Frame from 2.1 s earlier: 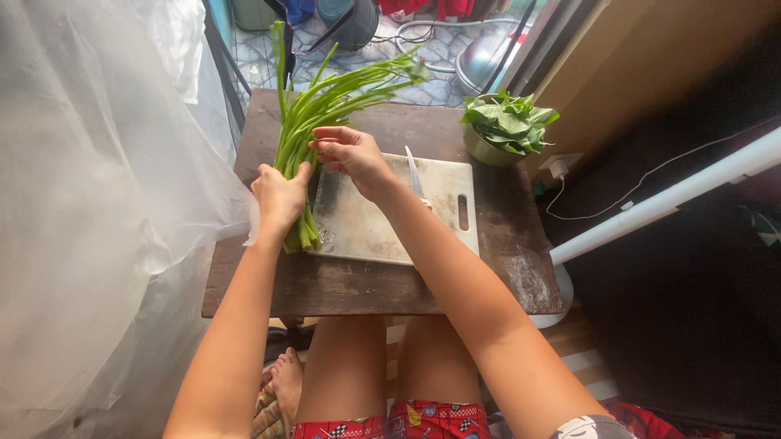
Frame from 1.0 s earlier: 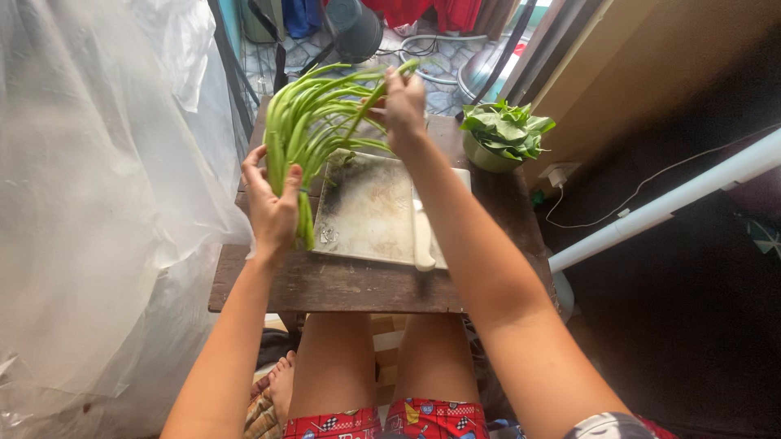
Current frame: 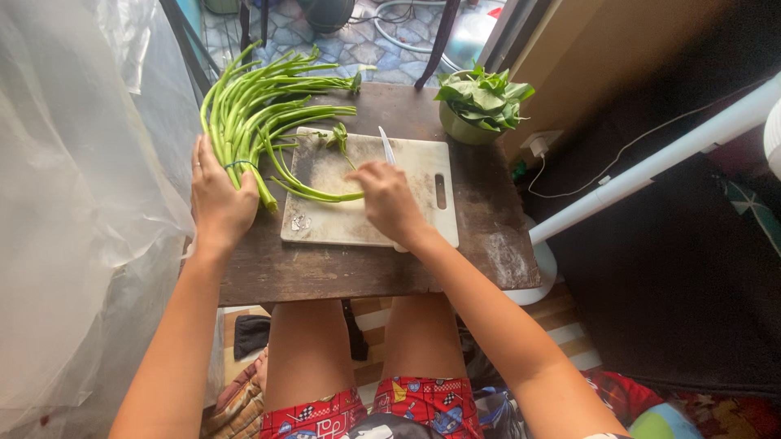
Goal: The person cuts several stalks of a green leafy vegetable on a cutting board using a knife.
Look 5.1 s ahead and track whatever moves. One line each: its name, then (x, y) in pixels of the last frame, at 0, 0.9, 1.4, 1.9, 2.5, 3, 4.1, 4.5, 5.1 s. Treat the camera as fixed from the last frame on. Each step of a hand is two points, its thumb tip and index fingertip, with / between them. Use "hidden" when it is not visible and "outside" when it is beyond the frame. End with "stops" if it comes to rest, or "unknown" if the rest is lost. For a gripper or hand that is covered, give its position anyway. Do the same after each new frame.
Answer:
white-handled knife: (390, 161) (443, 184) (419, 181) (425, 177) (417, 171) (431, 163) (424, 174) (429, 182) (425, 182)
loose green stalks with a wilted leaf: (299, 190) (289, 182) (294, 188) (298, 189) (297, 190) (297, 188) (293, 166) stops
left hand: (247, 168)/(200, 131) (352, 187)/(365, 173) (371, 186)/(374, 182) (364, 184)/(379, 177) (363, 187)/(377, 176) (365, 184)/(377, 178) (365, 164)/(370, 160) stops
right hand: (366, 189)/(350, 182) (425, 206)/(427, 169) (404, 229)/(395, 191) (413, 239)/(403, 198) (412, 239)/(403, 198) (415, 226)/(397, 187) (397, 203)/(386, 157) (386, 202)/(381, 164) (392, 197)/(383, 164)

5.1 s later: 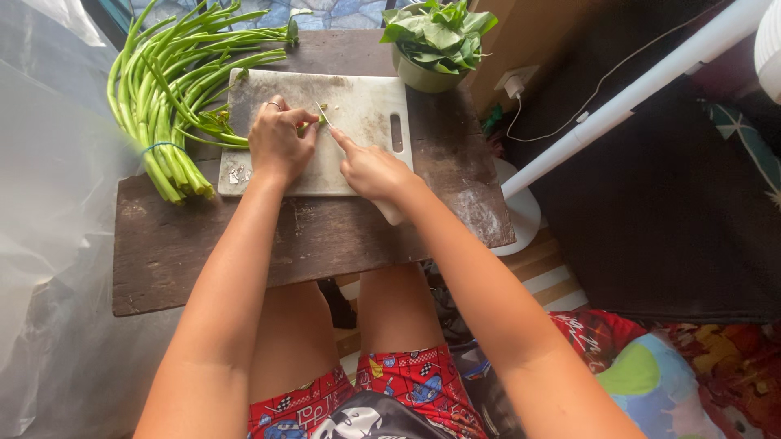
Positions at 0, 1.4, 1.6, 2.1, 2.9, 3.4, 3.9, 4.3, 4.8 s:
white-handled knife: (348, 151) (360, 167) (359, 158) (346, 158) (351, 169) (347, 158) (347, 162) (337, 156) (342, 159)
right hand: (347, 163)/(335, 125) (362, 180)/(346, 141) (359, 172)/(345, 130) (348, 170)/(336, 131) (353, 183)/(344, 140) (347, 171)/(336, 131) stops

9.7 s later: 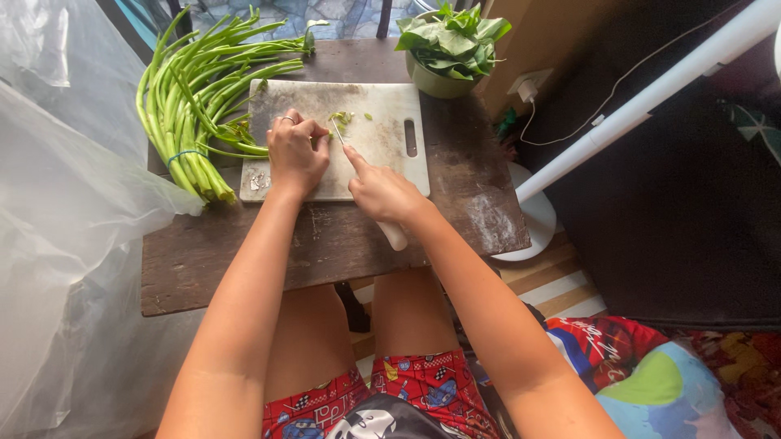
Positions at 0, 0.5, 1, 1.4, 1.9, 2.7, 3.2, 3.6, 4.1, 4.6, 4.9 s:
right hand: (357, 183)/(347, 141) (351, 181)/(343, 141) (349, 183)/(342, 141) (356, 197)/(349, 153) (352, 187)/(341, 142) (347, 186)/(338, 143) (350, 177)/(341, 138) (352, 190)/(346, 149) (358, 199)/(346, 153) (352, 192)/(344, 157) (352, 191)/(342, 154)

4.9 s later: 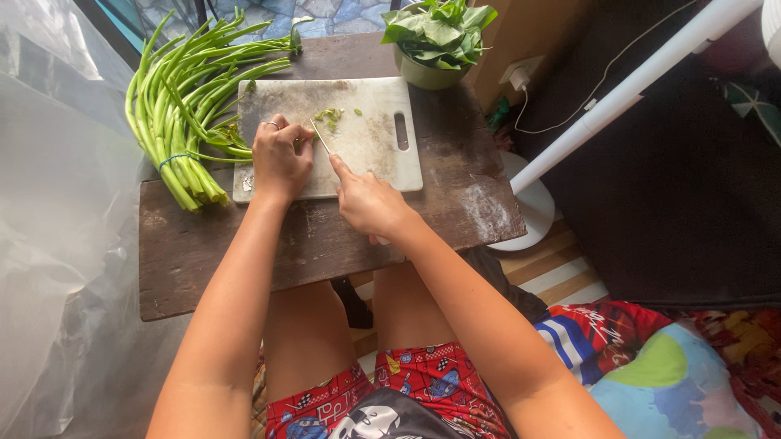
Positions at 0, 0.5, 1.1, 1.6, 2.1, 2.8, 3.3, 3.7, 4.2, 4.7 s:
white-handled knife: (343, 172) (327, 163) (339, 174) (339, 173) (336, 172) (329, 160) (341, 172) (337, 175) stops
right hand: (345, 187)/(333, 151) (338, 188)/(324, 136) (339, 190)/(331, 152) (341, 190)/(334, 151) (338, 187)/(331, 150) (340, 188)/(325, 136) (346, 193)/(335, 152) (336, 193)/(329, 152) stops

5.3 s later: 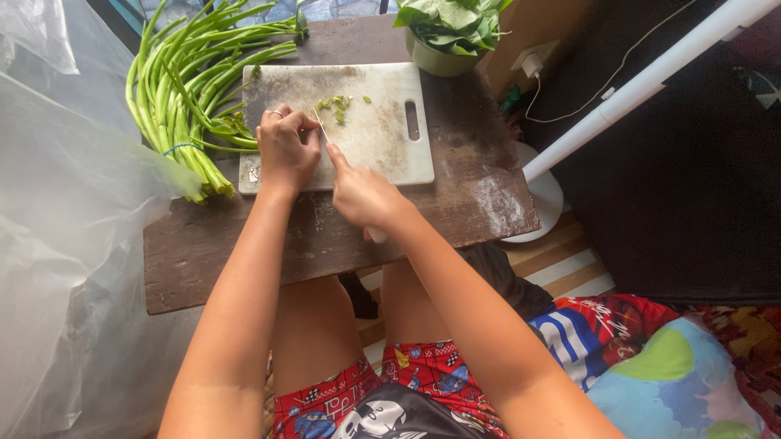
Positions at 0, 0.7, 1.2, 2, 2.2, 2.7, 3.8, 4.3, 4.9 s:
white-handled knife: (339, 162) (355, 168) (347, 160) (351, 173) (350, 174) (350, 171) (350, 169) stops
right hand: (347, 181)/(335, 138) (362, 191)/(348, 145) (357, 184)/(342, 140) (360, 197)/(341, 148) (358, 199)/(341, 152) (359, 195)/(342, 148) (356, 191)/(339, 144) (362, 190)/(340, 136) (356, 186)/(337, 140)

